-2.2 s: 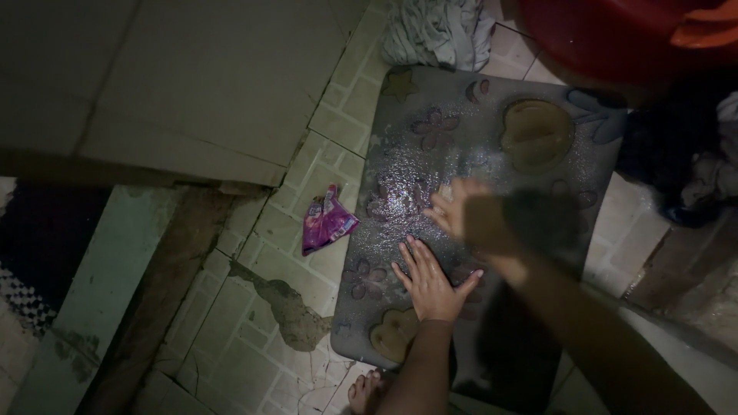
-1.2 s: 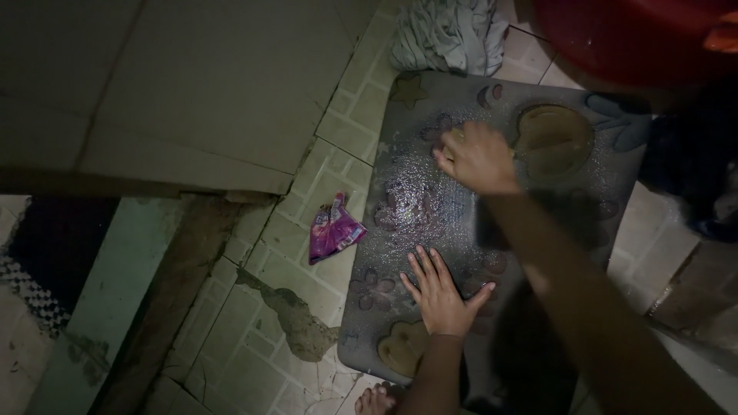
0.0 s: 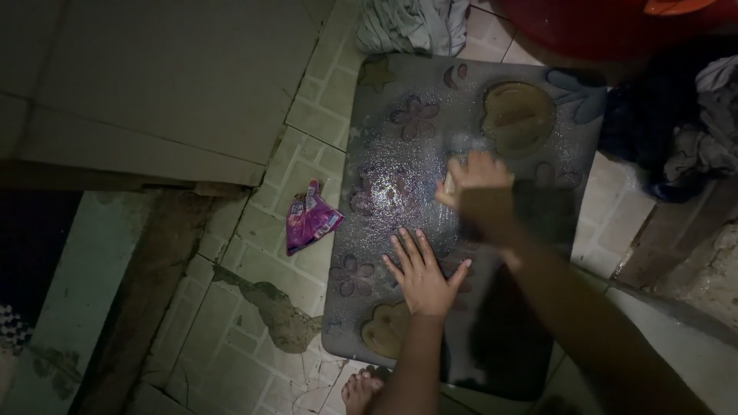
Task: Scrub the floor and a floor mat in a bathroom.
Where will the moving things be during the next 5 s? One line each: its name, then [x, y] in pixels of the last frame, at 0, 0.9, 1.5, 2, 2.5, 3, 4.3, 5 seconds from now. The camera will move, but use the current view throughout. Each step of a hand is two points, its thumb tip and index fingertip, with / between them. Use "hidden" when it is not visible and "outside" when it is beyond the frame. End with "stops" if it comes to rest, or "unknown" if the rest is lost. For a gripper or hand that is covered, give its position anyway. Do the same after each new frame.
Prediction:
wooden scrub brush: [465, 181] [477, 233] [505, 157] [499, 168] [467, 231] [479, 157] [447, 169] [441, 202]
left hand: [467, 260]/[414, 229] [466, 263]/[426, 219] [470, 260]/[433, 213] [460, 266]/[409, 200] [457, 270]/[401, 204] [458, 270]/[399, 204] [460, 266]/[399, 201] [459, 266]/[393, 204]
right hand: [440, 187]/[459, 173] [450, 229]/[460, 217] [483, 151]/[500, 146] [484, 186]/[485, 155] [465, 235]/[471, 236] [471, 171]/[474, 152] [438, 186]/[431, 169] [449, 217]/[433, 199]

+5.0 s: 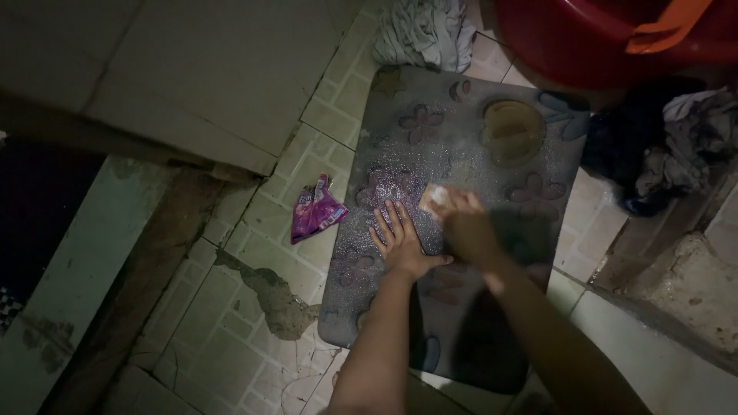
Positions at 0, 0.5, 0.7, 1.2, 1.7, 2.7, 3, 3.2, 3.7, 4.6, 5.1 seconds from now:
wooden scrub brush: [439, 203] [425, 191] [421, 153] [420, 183] [414, 193] [427, 217] [416, 192] [410, 160] [416, 164] [455, 131] [455, 171]
left hand: [452, 264]/[395, 202] [451, 259]/[393, 201] [452, 258]/[393, 201] [450, 255]/[386, 200] [451, 251]/[378, 205] [447, 254]/[377, 205] [447, 253]/[378, 204] [447, 254]/[379, 203] [445, 255]/[388, 198] [455, 258]/[421, 189] [455, 260]/[422, 189]
right hand: [446, 218]/[433, 199] [431, 209]/[415, 195] [421, 173]/[406, 158] [425, 198]/[412, 184] [420, 210]/[406, 196] [435, 241]/[419, 226] [420, 207]/[406, 196] [406, 174]/[398, 159] [416, 180]/[407, 165] [444, 145]/[443, 133] [452, 186]/[445, 170]

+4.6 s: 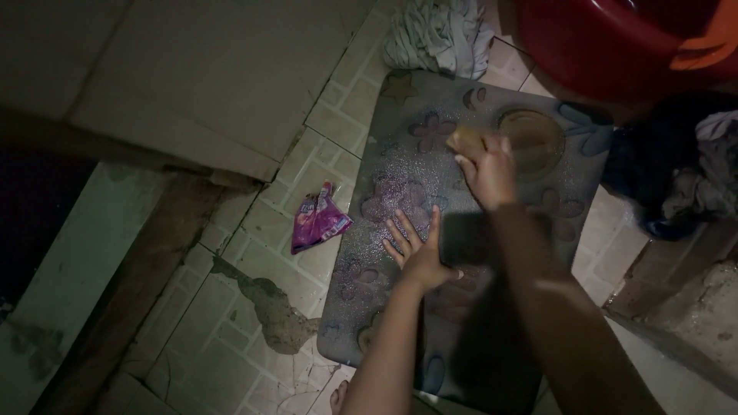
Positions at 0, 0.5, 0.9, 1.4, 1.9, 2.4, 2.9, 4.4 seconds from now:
wooden scrub brush: [470, 145] [469, 186] [477, 226] [518, 157] [507, 206] [509, 208] [516, 176] [490, 208]
left hand: [463, 277]/[432, 203] [463, 279]/[433, 203] [465, 272]/[435, 208] [482, 276]/[467, 224] [485, 270]/[468, 215] [483, 274]/[463, 206] [480, 275]/[473, 192] [483, 274]/[449, 219]
right hand: [459, 159]/[458, 146] [464, 202]/[458, 186] [474, 247]/[462, 228] [502, 172]/[504, 148] [502, 219]/[499, 202] [502, 231]/[496, 217] [505, 193]/[503, 175] [488, 226]/[479, 206]

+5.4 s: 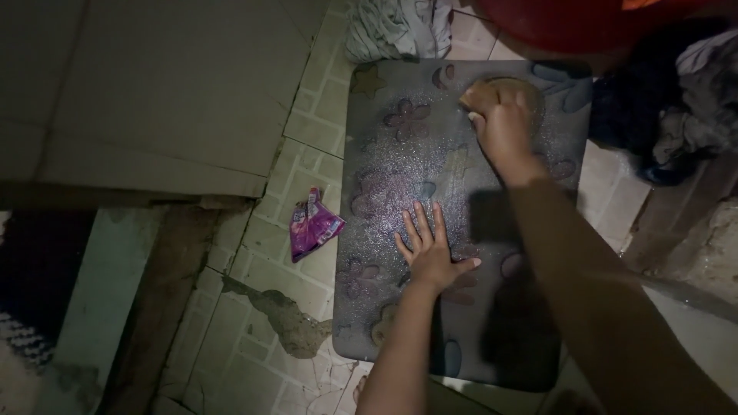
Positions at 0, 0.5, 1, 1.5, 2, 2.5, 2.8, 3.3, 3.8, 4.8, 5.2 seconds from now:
wooden scrub brush: [482, 100] [476, 170] [474, 200] [471, 204] [474, 205] [470, 202] [470, 200] [474, 189] [475, 124] [468, 193] [470, 132]
left hand: [479, 264]/[430, 203] [480, 263]/[432, 203] [473, 266]/[442, 214] [473, 275]/[442, 225] [463, 219]/[445, 175] [462, 232]/[446, 179] [464, 229]/[445, 179] [458, 208]/[434, 171] [465, 204]/[430, 170] [453, 212]/[423, 172] [464, 206]/[425, 171]
right hand: [471, 117]/[464, 97] [476, 185]/[467, 167] [469, 217]/[462, 197] [472, 222]/[460, 205] [461, 216]/[468, 168] [457, 220]/[466, 168] [456, 216]/[463, 168] [460, 203]/[456, 173] [447, 140]/[456, 117] [442, 193]/[455, 188] [448, 129]/[463, 126]

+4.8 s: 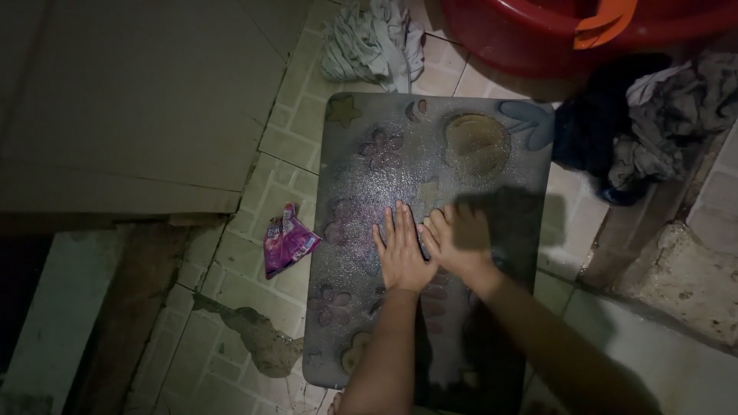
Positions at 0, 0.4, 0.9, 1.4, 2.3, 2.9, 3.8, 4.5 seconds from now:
wooden scrub brush: [446, 228] [441, 163] [439, 115] [439, 211] [428, 103] [427, 135] [437, 156] [444, 135]
left hand: [433, 245]/[402, 205] [443, 239]/[403, 205] [442, 239]/[402, 207] [422, 237]/[404, 206] [419, 233]/[405, 206] stops
right hand: [420, 229]/[433, 223] [424, 164]/[439, 161] [423, 117]/[438, 110] [418, 208]/[431, 201] [422, 107]/[439, 103] [420, 143]/[439, 136] [424, 161]/[441, 157] [429, 134]/[453, 129]

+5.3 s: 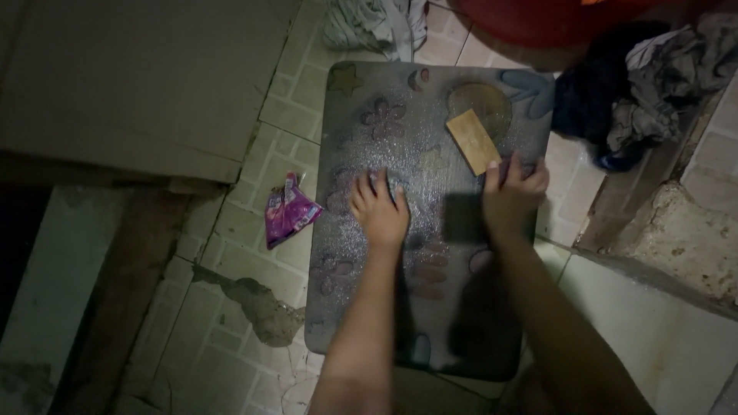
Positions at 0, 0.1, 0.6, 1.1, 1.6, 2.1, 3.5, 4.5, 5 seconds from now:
wooden scrub brush: [474, 142] [474, 142] [474, 142] [474, 142] [474, 142] [450, 149] [434, 115] [434, 79] [427, 106]
gray flower-patterned floor mat: [428, 217] [428, 217] [432, 220] [438, 219] [433, 235] [424, 227] stops
left hand: [398, 190]/[381, 170] [386, 184]/[367, 164] [340, 187]/[323, 173] [338, 181]/[330, 182] [334, 195]/[324, 192] [436, 198]/[411, 163] [441, 201]/[406, 152] [431, 212]/[397, 140] [430, 212]/[396, 141]
right hand: [494, 167]/[514, 153] [505, 166]/[529, 155] [529, 177]/[543, 174] [531, 173]/[538, 177] [523, 192]/[529, 195] [437, 169]/[458, 130] [420, 131]/[444, 114] [431, 84]/[443, 82] [425, 114]/[442, 101]

